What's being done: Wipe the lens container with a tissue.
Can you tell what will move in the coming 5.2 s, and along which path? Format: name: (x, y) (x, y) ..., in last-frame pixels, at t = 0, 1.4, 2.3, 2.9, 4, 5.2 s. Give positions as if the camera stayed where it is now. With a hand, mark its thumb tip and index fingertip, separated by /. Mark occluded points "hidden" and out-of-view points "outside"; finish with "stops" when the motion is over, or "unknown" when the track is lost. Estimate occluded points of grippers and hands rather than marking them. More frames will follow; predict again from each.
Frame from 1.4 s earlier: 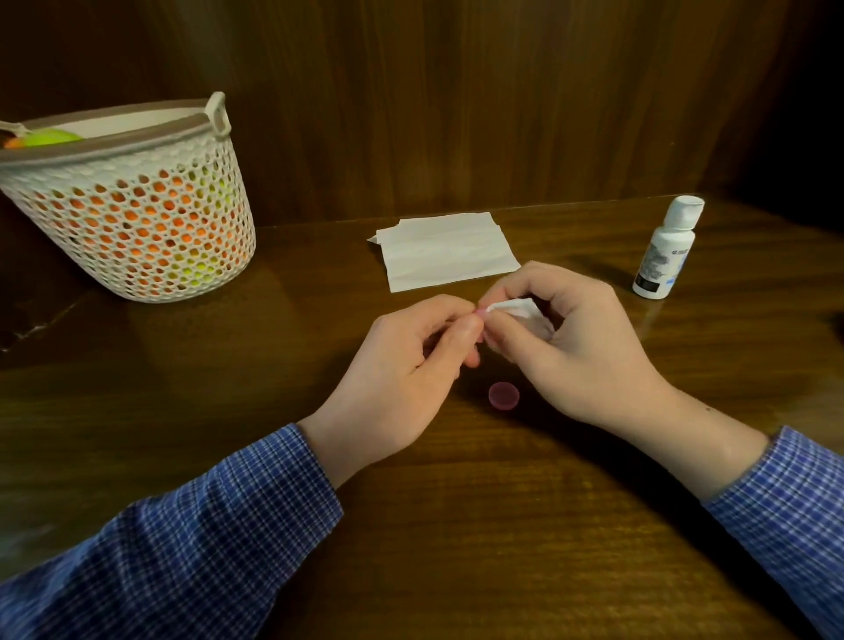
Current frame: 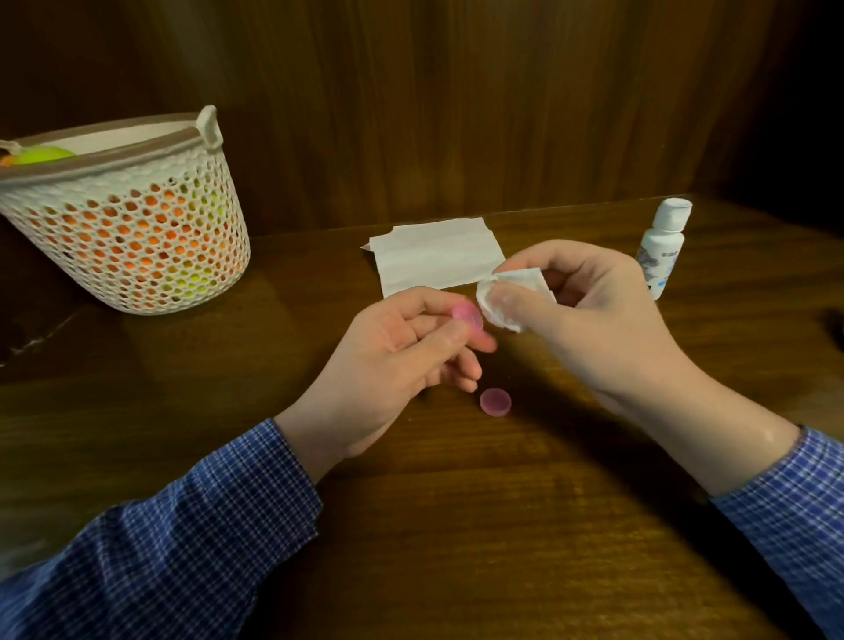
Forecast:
pink lens case cap: (467, 317) (508, 323) (510, 355) stops
pink lens case cap: (496, 401) (496, 401) (495, 402) (484, 362) stops
small crumpled white tissue: (513, 293) (555, 276) (551, 273) (500, 304) (429, 382) (427, 388)
clear double-well lens container: hidden hidden (385, 383) (385, 383) (400, 414) (399, 422)
left hand: (463, 326)/(481, 318) (514, 327)/(519, 305) (522, 417)/(504, 379) (398, 377)/(371, 317) (403, 409)/(411, 381) (422, 428)/(407, 415)
right hand: (492, 288)/(493, 279) (544, 281)/(552, 273) (545, 278)/(558, 270) (492, 295)/(491, 286) (417, 390)/(403, 376) (416, 396)/(395, 394)

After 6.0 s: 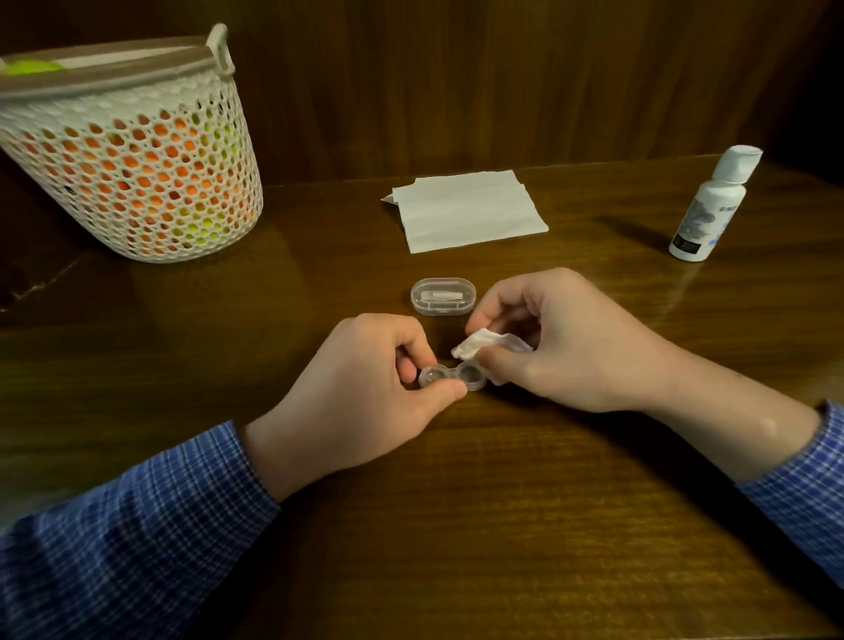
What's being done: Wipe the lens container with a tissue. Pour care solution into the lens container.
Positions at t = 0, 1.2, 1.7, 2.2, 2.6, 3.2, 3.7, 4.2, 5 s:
small crumpled white tissue: (488, 344) (470, 350) (514, 225) (475, 250) stops
clear double-well lens container: (452, 377) (453, 370) (480, 365) (485, 363) stops
white care solution bottle: (712, 207) (712, 207) (712, 207) (712, 207) (714, 199) (630, 306) (569, 344) (556, 326) (568, 243)
left hand: (468, 390)/(444, 381) (476, 390)/(456, 336) (541, 383)/(475, 348) (515, 387)/(485, 337) (525, 371)/(491, 351) (484, 358)/(471, 327) (506, 249)/(564, 225) (504, 226)/(559, 217) (521, 275)/(540, 256)
right hand: (473, 354)/(463, 341) (454, 363)/(448, 353) (511, 224)/(524, 204) (597, 248)/(614, 255) (664, 222)/(715, 195) (571, 308)/(584, 264) (547, 248)/(492, 302) (523, 212)/(498, 317) (588, 215)/(530, 236)

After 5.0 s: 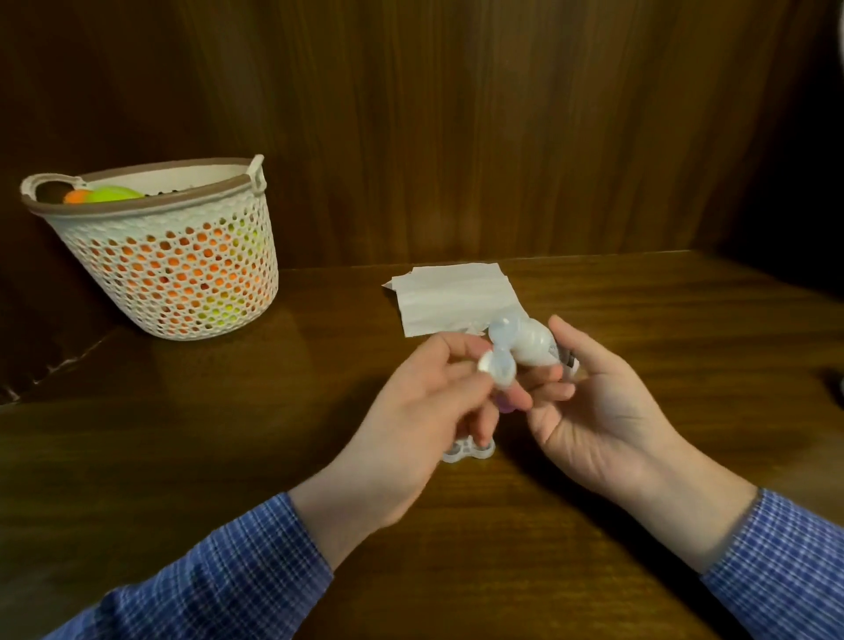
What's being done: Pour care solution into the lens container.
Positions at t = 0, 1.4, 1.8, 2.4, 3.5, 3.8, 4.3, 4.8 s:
white care solution bottle: (530, 344) (511, 387) stops
left hand: (489, 373)/(505, 356) (464, 468)/(465, 456) stops
right hand: (546, 321)/(503, 333) (489, 352)/(490, 368) (487, 359)/(486, 374) stops

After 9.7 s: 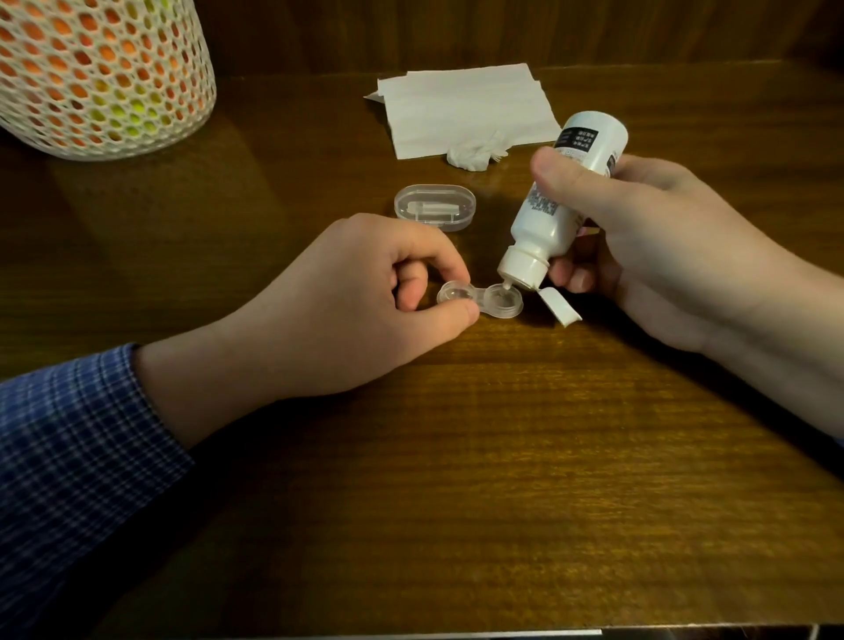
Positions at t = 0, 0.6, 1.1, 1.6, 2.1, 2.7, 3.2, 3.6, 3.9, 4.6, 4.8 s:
clear double-well lens container: (480, 300) (480, 300) (480, 299) (481, 298) (485, 305) (514, 309) (498, 296) stops
white care solution bottle: (562, 199) (560, 201) (565, 196) (562, 199) (587, 184) (606, 181) (591, 187) (576, 194) stops
left hand: (482, 306)/(481, 293) (483, 308)/(485, 292) (482, 307)/(483, 291) (483, 308)/(482, 291) (507, 345)/(466, 320) (524, 332)/(537, 217) (512, 316)/(513, 221) (510, 312)/(506, 216) (508, 311)/(506, 223) stops
right hand: (531, 153)/(525, 188) (528, 157)/(522, 184) (536, 149)/(529, 188) (532, 152)/(527, 185) (570, 112)/(562, 170) (592, 114)/(578, 169) (567, 123)/(554, 175) (549, 139)/(538, 173) stops

